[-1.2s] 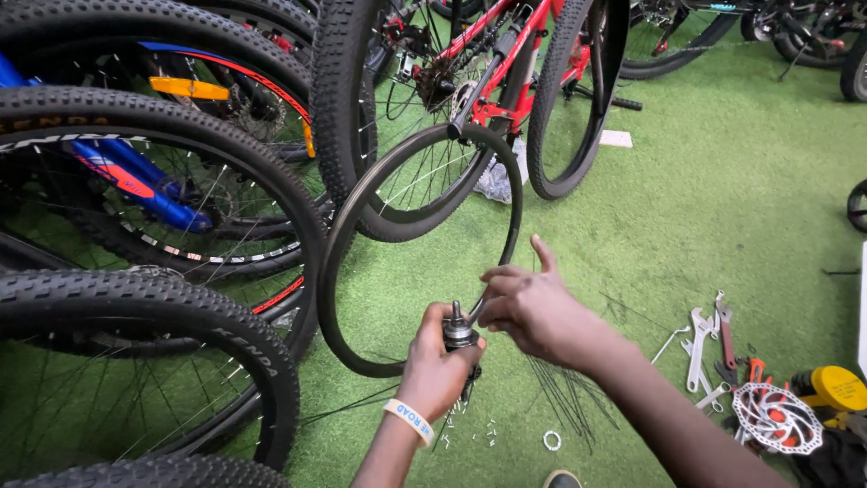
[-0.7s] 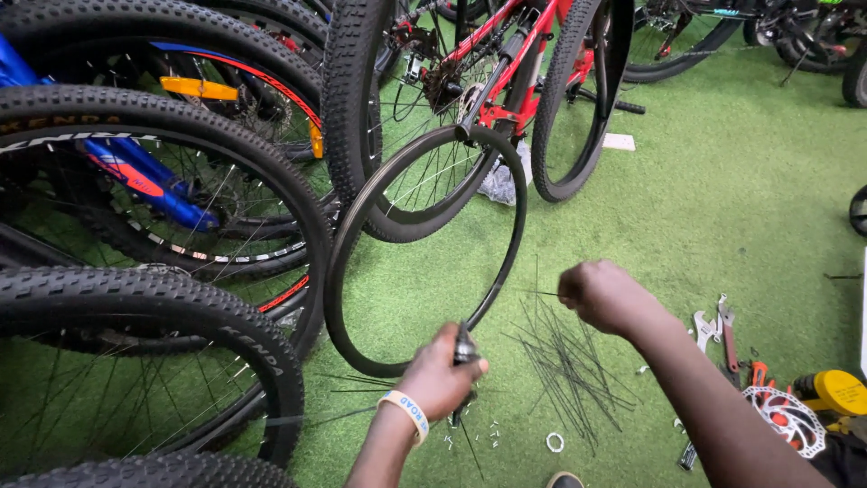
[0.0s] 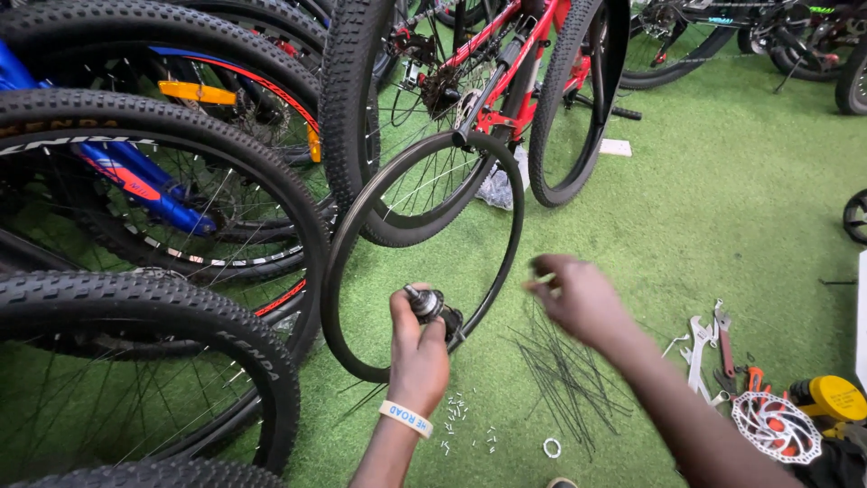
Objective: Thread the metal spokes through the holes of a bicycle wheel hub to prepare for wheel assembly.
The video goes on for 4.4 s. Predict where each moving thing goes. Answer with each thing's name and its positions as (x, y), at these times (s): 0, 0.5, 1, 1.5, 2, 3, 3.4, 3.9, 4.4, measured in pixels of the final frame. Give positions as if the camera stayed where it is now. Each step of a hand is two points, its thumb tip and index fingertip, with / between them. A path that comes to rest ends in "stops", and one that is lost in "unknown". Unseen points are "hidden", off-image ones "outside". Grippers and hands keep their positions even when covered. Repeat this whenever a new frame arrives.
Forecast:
black and silver wheel hub: (432, 309) (411, 296) (443, 309) (438, 309) (425, 301) (407, 302) (421, 304) (391, 298) (411, 316)
thin black spoke: hidden hidden (498, 249) (443, 276) (430, 274) hidden hidden hidden hidden
thin black spoke: hidden hidden hidden hidden hidden hidden hidden (457, 320) (412, 289)
left hand: (431, 326)/(428, 291) (416, 315)/(403, 283) (448, 316)/(434, 293) (445, 310)/(429, 290) (431, 302)/(411, 286) (411, 296)/(387, 285) (427, 300)/(405, 285) (388, 291)/(366, 284) (442, 311)/(415, 295)
right hand: (528, 287)/(527, 276) (443, 340)/(446, 326) (477, 289)/(473, 298) (464, 309)/(466, 310) (474, 333)/(456, 302) (570, 296)/(576, 271) (447, 351)/(441, 300) (484, 341)/(480, 344) (445, 350)/(453, 330)

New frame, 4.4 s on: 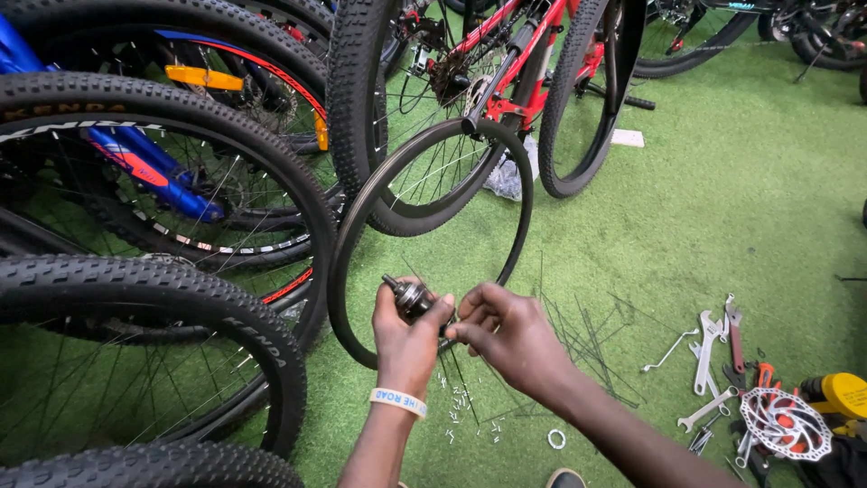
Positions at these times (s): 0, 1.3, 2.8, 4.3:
black and silver wheel hub: (416, 304) (444, 340) (399, 291) (445, 313)
thin black spoke: hidden hidden (429, 333) (454, 259)
left hand: (448, 299)/(420, 282) (457, 330)/(447, 319) (418, 290)/(386, 277) (471, 314)/(453, 294)
right hand: (449, 338)/(458, 317) (589, 331)/(585, 334) (441, 356)/(438, 343) (464, 310)/(463, 307)

